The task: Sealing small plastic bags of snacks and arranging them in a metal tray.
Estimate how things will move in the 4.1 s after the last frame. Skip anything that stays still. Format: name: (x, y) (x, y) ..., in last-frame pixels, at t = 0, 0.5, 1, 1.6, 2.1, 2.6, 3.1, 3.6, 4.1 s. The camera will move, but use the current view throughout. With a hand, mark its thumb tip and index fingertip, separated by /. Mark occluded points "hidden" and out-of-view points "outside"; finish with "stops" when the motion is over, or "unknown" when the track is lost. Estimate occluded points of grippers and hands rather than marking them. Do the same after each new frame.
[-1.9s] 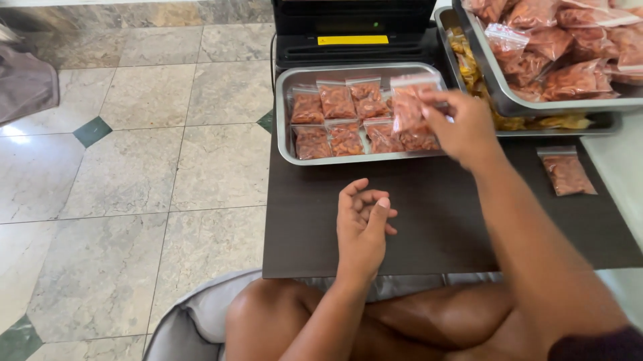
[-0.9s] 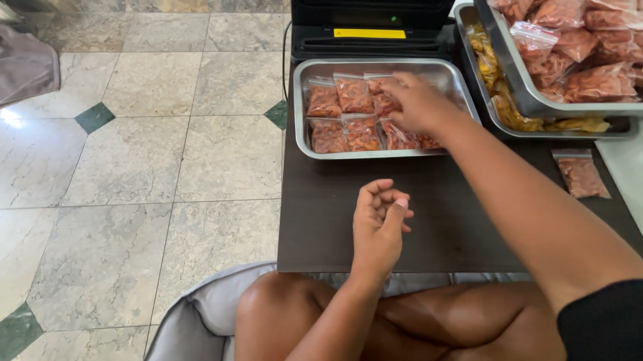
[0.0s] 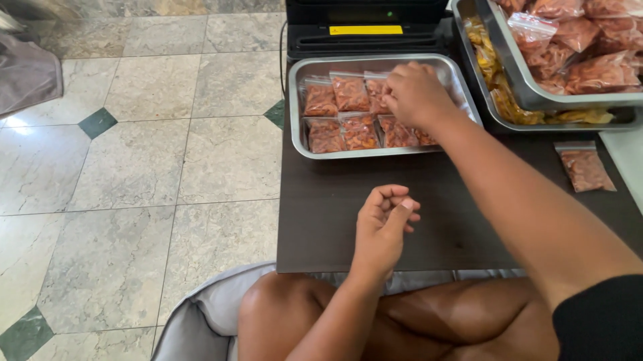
small zip bag of orange snacks: (585, 167) (585, 167) (564, 165) (416, 216) (417, 217) (419, 217) (436, 238) (438, 240) (438, 243)
left hand: (407, 202)/(406, 194) (418, 208)/(426, 216) (447, 218)/(434, 242) (416, 223)/(405, 195) (416, 216)/(399, 181) (415, 218)/(405, 193) (430, 230)/(425, 219) (428, 221)/(424, 220) (431, 222)/(430, 220)
right hand: (385, 103)/(386, 105) (519, 147)/(522, 126) (547, 191)/(560, 171) (421, 254)/(424, 227) (435, 245)/(436, 236) (424, 258)/(424, 241) (446, 218)/(442, 212) (449, 216)/(447, 216) (441, 218)/(441, 219)

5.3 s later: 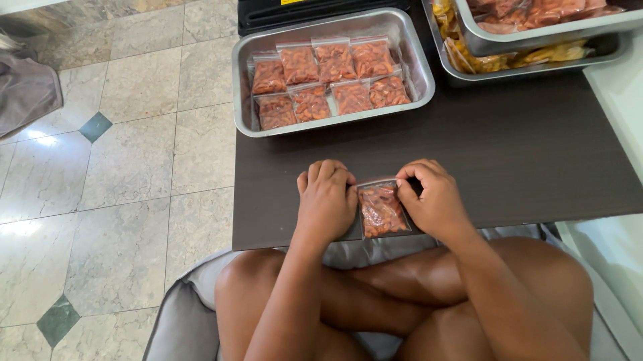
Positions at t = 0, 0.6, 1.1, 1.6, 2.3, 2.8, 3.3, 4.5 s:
small zip bag of orange snacks: (382, 209) (384, 207) (387, 201) (327, 175) (392, 196) (394, 209) (382, 188) (324, 165)
left hand: (354, 191)/(350, 189) (361, 189)/(358, 189) (360, 186)/(355, 188) (315, 181)/(320, 185) (379, 186)/(374, 172) (383, 190)/(382, 187) (353, 172)/(359, 174) (310, 174)/(305, 169)
right hand: (401, 180)/(401, 180) (397, 181)/(396, 180) (408, 172)/(408, 171) (402, 169)/(407, 166) (406, 173)/(393, 173) (399, 179)/(398, 178) (405, 199)/(416, 169) (333, 172)/(330, 158)

